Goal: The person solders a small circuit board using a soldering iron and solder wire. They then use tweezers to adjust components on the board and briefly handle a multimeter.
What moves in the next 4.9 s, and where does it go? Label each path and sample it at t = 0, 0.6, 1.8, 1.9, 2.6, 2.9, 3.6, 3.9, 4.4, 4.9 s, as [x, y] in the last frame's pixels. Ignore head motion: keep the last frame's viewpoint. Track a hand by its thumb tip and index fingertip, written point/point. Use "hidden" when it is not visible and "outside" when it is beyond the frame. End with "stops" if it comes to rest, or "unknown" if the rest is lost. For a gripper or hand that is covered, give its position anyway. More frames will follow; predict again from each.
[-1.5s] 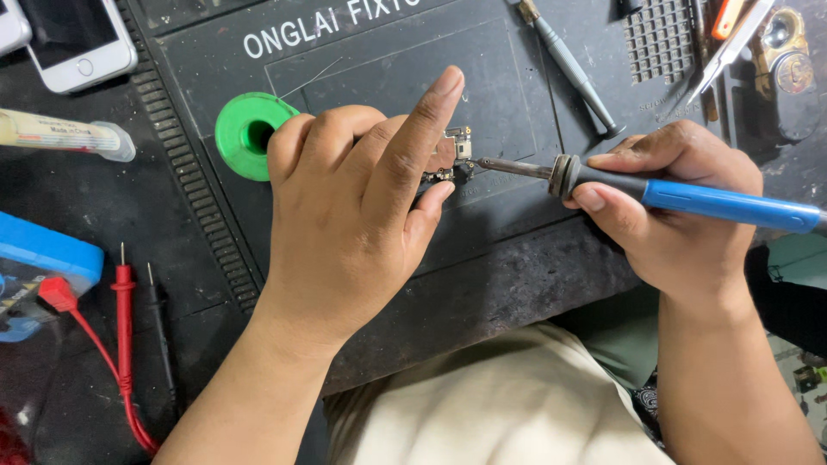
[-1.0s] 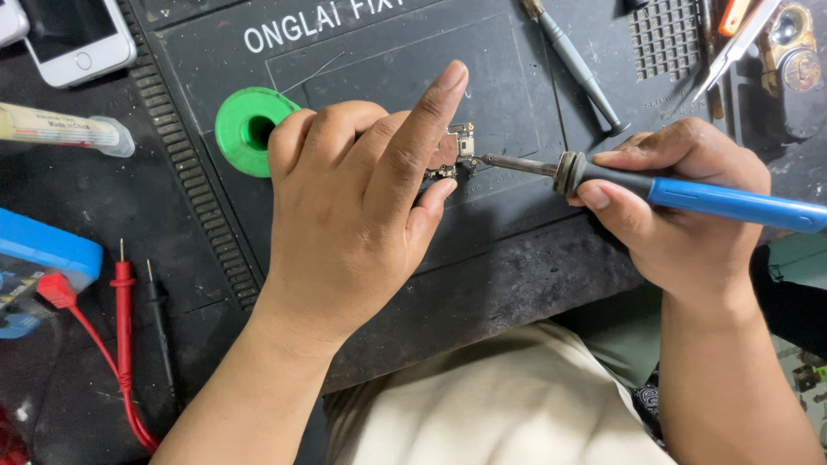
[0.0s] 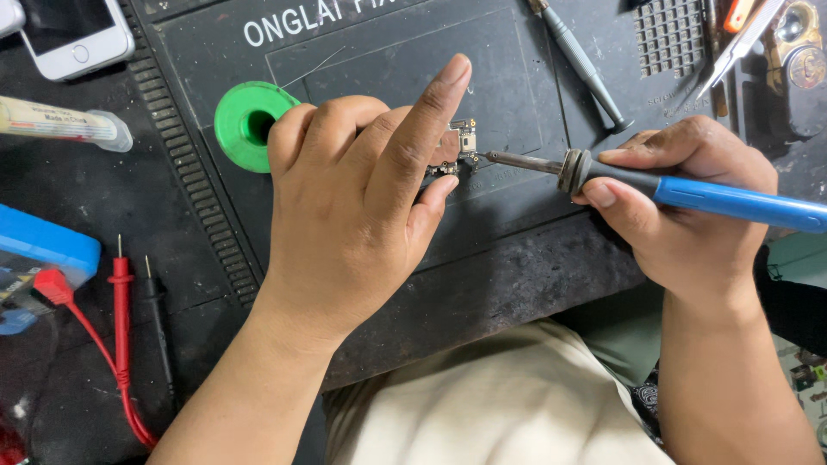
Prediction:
blue-handled soldering iron: [673, 191] [691, 196] [691, 186] stops
left hand: [439, 165]/[452, 78] [473, 166]/[443, 73] [434, 163]/[443, 129] stops
right hand: [592, 184]/[633, 171] [611, 178]/[639, 166] [607, 172]/[642, 167] stops

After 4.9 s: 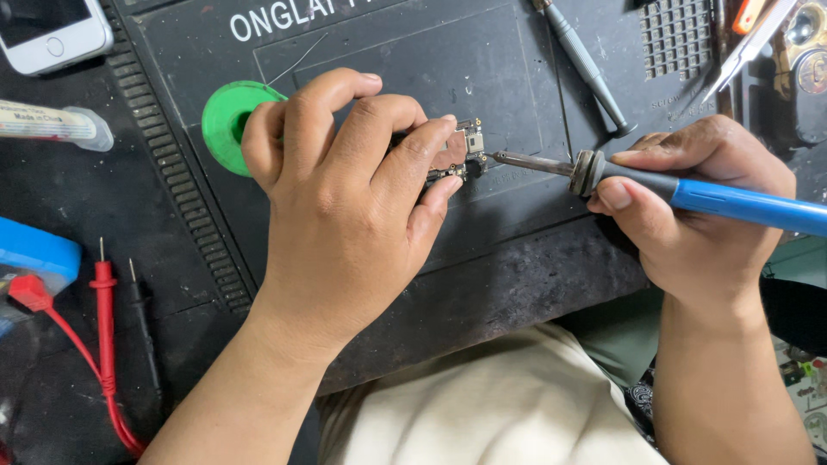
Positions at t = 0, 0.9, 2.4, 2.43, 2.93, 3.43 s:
blue-handled soldering iron: [691, 195] [656, 267] [638, 260] [638, 260] outside outside
small circuit board with copper shield: [451, 150] [432, 148] [433, 148] [434, 147] [465, 147] [474, 161]
left hand: [432, 164]/[443, 137] [404, 180]/[418, 158] [422, 182]/[421, 155] [422, 183]/[420, 156] [459, 187]/[431, 171] [468, 200]/[445, 187]
right hand: [607, 180]/[638, 168] [577, 235]/[616, 222] [556, 227]/[599, 222] [556, 228]/[599, 222] [755, 262]/outside outside

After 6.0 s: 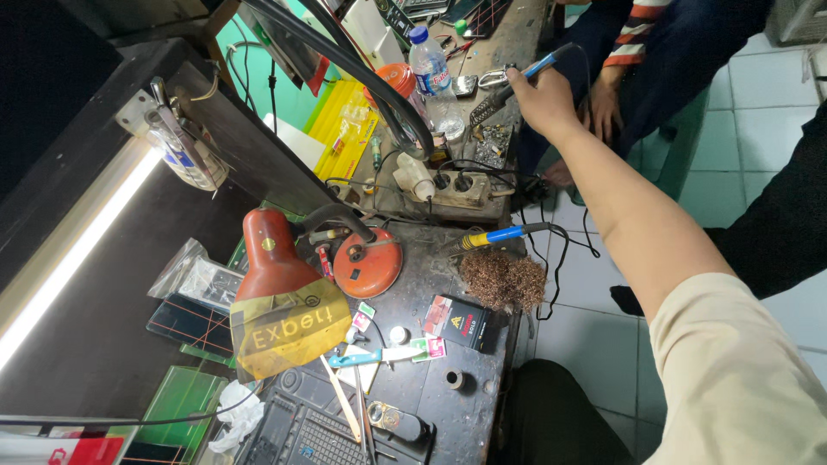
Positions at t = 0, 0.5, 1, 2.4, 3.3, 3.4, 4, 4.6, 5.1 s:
turquoise-handled craft knife: [372, 357] [372, 357] [372, 357] [372, 357] [371, 348] [372, 351] outside outside outside

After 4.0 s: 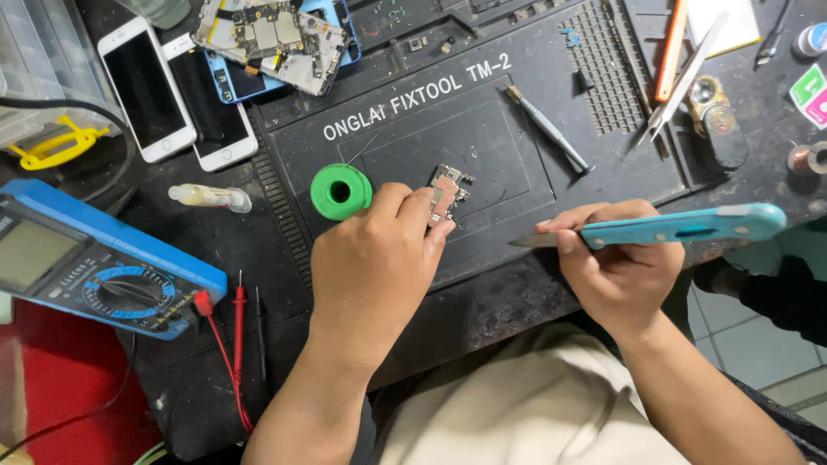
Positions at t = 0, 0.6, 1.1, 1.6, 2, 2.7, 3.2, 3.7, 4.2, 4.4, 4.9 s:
small circuit board with copper shield: [446, 195] [450, 204] [467, 205] [457, 203] stops
turquoise-handled craft knife: [640, 230] [636, 249] [654, 229] [637, 206] [572, 271] [571, 265] [583, 261] [583, 263] [584, 262] [584, 261] [592, 261]
left hand: [444, 229]/[424, 217] [459, 218]/[434, 206] [492, 215]/[457, 201] [464, 197]/[479, 187] [463, 205]/[471, 207] [467, 204]/[474, 210] stops
right hand: [567, 230]/[596, 237] [558, 232]/[567, 222] [565, 224]/[602, 211] [566, 184]/[571, 178] [501, 229]/[526, 229] [496, 231]/[522, 231] [500, 226]/[519, 228] [498, 228]/[517, 228] [497, 229]/[517, 228] [497, 227]/[517, 226] [499, 226]/[523, 229]

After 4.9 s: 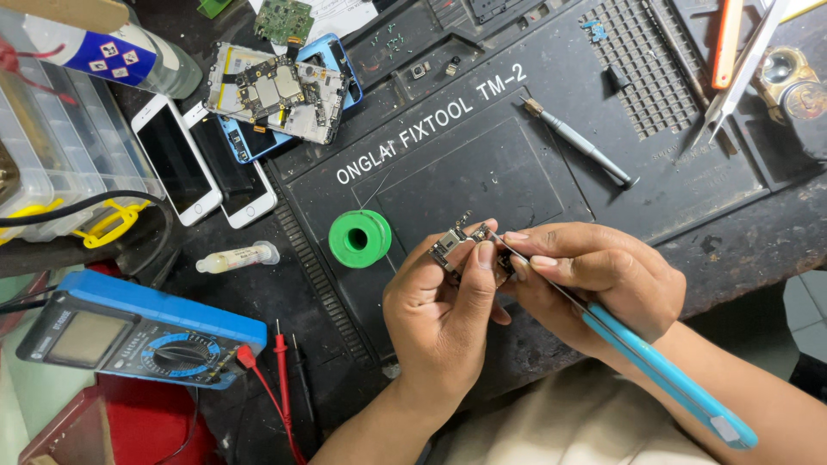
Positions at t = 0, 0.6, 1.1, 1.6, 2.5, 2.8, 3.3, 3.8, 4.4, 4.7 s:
turquoise-handled craft knife: [622, 338] [666, 273] [644, 303] [648, 302] [652, 296] [654, 295] [655, 299] [652, 301] stops
right hand: [519, 272]/[546, 276] [546, 243]/[571, 240] [531, 258]/[564, 262] [532, 253]/[562, 253] [535, 253]/[565, 252] [533, 253]/[563, 255] stops

